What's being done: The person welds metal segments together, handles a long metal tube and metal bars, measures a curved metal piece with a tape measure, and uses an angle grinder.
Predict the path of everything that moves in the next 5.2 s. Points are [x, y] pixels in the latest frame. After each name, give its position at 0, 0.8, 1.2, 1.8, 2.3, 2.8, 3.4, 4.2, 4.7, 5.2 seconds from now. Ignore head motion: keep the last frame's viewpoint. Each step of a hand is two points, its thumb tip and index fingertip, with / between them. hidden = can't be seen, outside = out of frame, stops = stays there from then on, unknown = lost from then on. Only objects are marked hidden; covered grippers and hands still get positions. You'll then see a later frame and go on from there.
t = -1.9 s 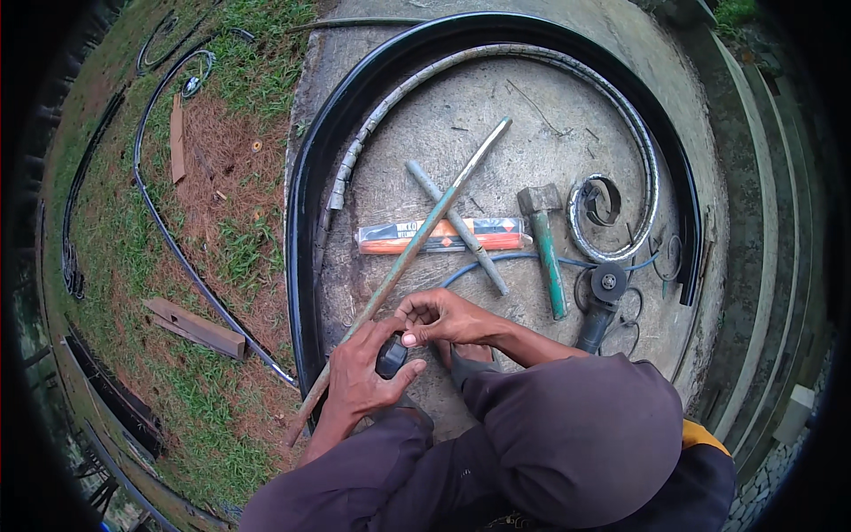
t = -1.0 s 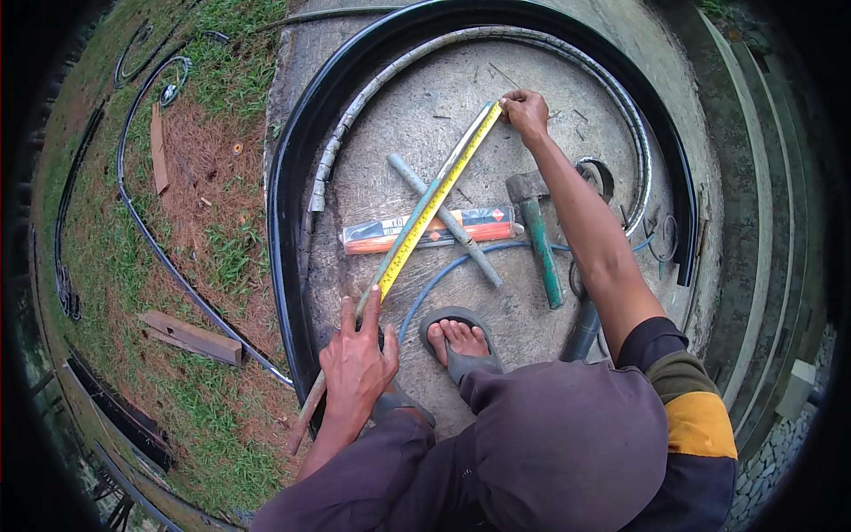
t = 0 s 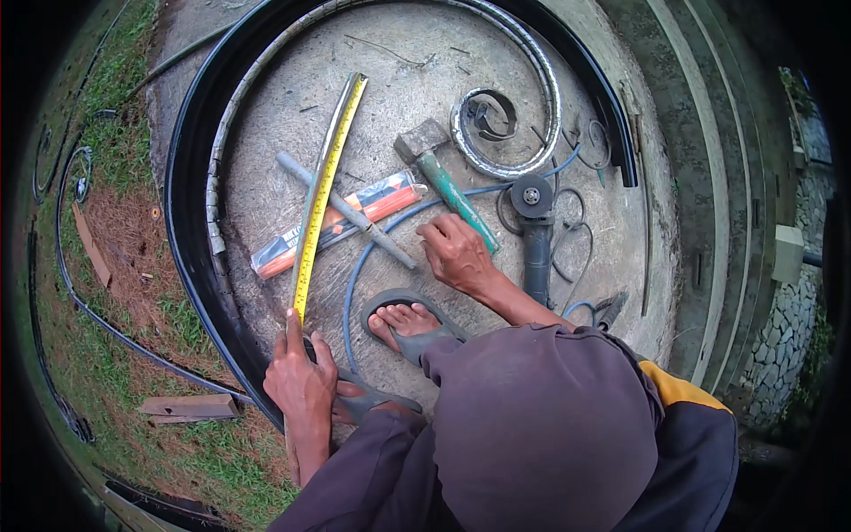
hammer with green handle: [443, 181] [440, 180] [456, 160] stops
right hand: [428, 243]/[425, 230] [439, 198]/[432, 180] [439, 172]/[435, 166] [420, 190]/[415, 183] [362, 171]/[364, 166] [371, 205]/[369, 198] [365, 230]/[360, 220] [334, 244]/[332, 233] [350, 255]/[351, 242] [379, 337]/[369, 324]

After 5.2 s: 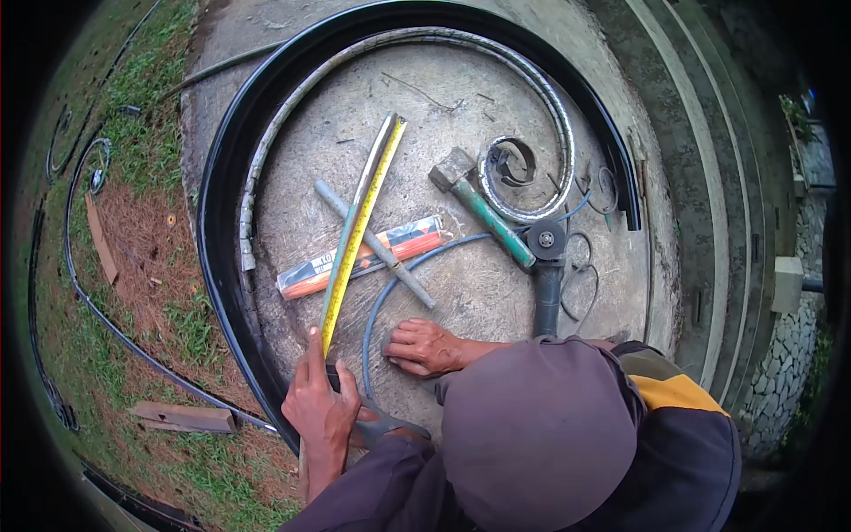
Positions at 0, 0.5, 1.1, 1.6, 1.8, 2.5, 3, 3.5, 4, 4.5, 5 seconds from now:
tape measure with black case and yellow blade: [331, 376] [336, 374] [342, 371] [373, 386] [359, 389] [353, 400] [351, 381] stops
left hand: [342, 366]/[315, 328] [369, 316]/[346, 264] [363, 370]/[333, 317] [398, 384]/[356, 333] [379, 381]/[337, 333] [358, 390]/[333, 355] [355, 371]/[322, 348] stops
right hand: [401, 366]/[392, 353] [376, 351]/[375, 339] [398, 361]/[394, 350] [377, 353]/[367, 342] [358, 378]/[355, 365] [407, 106]/[410, 109] [406, 116]/[415, 111] [451, 228]/[449, 222] [458, 216]/[457, 214] [497, 110]/[495, 106] [430, 139]/[426, 131]

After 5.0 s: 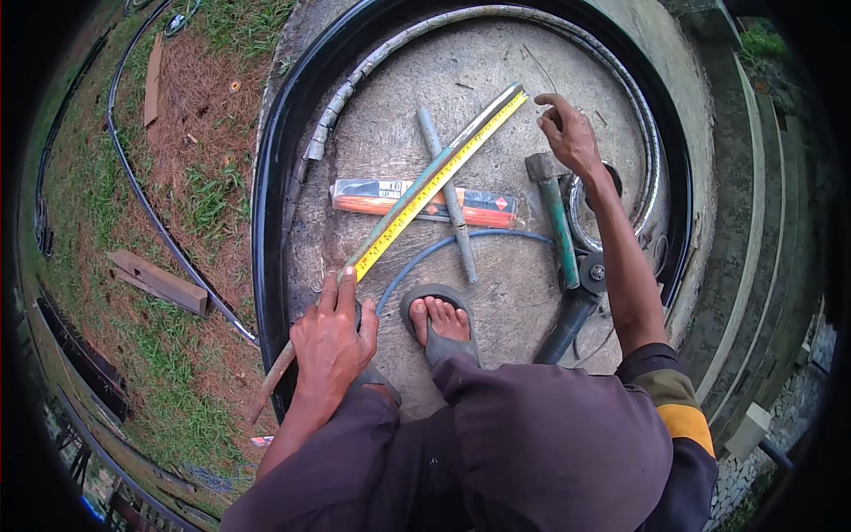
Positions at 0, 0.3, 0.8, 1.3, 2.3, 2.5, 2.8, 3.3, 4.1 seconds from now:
tape measure with black case and yellow blade: [356, 315] [359, 314] [360, 315] [357, 315] [348, 318] [348, 317] [348, 318] [350, 321] [376, 344]
left hand: [367, 307]/[346, 269] [369, 306]/[348, 268] [369, 306]/[351, 268] [368, 307]/[347, 270] [360, 309]/[344, 272] [360, 308]/[344, 272] [359, 309]/[344, 272] [358, 311]/[344, 271] [383, 335]/[380, 294]
right hand: [543, 122]/[542, 113] [436, 189]/[433, 178] [420, 201]/[409, 193] [450, 158]/[444, 156] [450, 161]/[443, 161] [441, 166]/[435, 166] [438, 166]/[436, 168] [437, 171]/[434, 169] [484, 171]/[480, 163]

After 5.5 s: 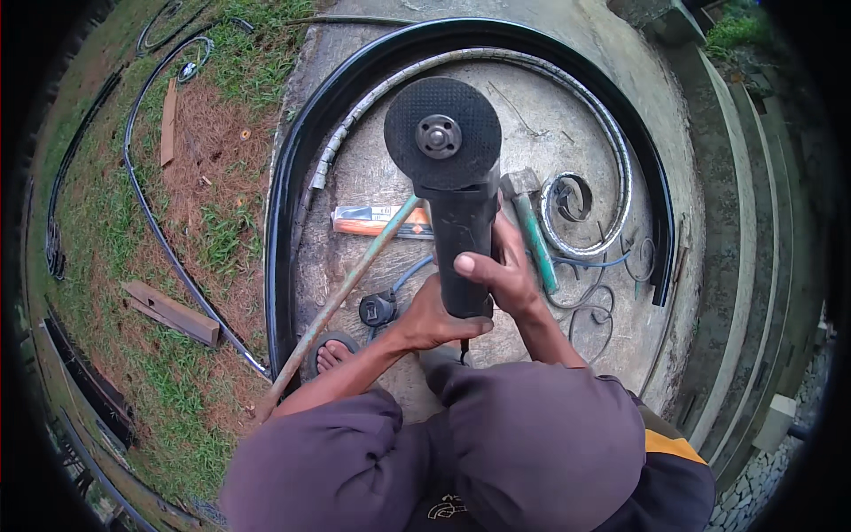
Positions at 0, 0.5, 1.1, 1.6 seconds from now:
dark angle grinder: [457, 206] [502, 233] [500, 237] [508, 241]
left hand: [490, 325]/[482, 302] [489, 341]/[491, 333] [487, 335]/[487, 326] [380, 249]/[364, 249]
right hand: [472, 254]/[452, 211] [546, 229]/[484, 225] [544, 223]/[481, 220] [485, 253]/[504, 201]

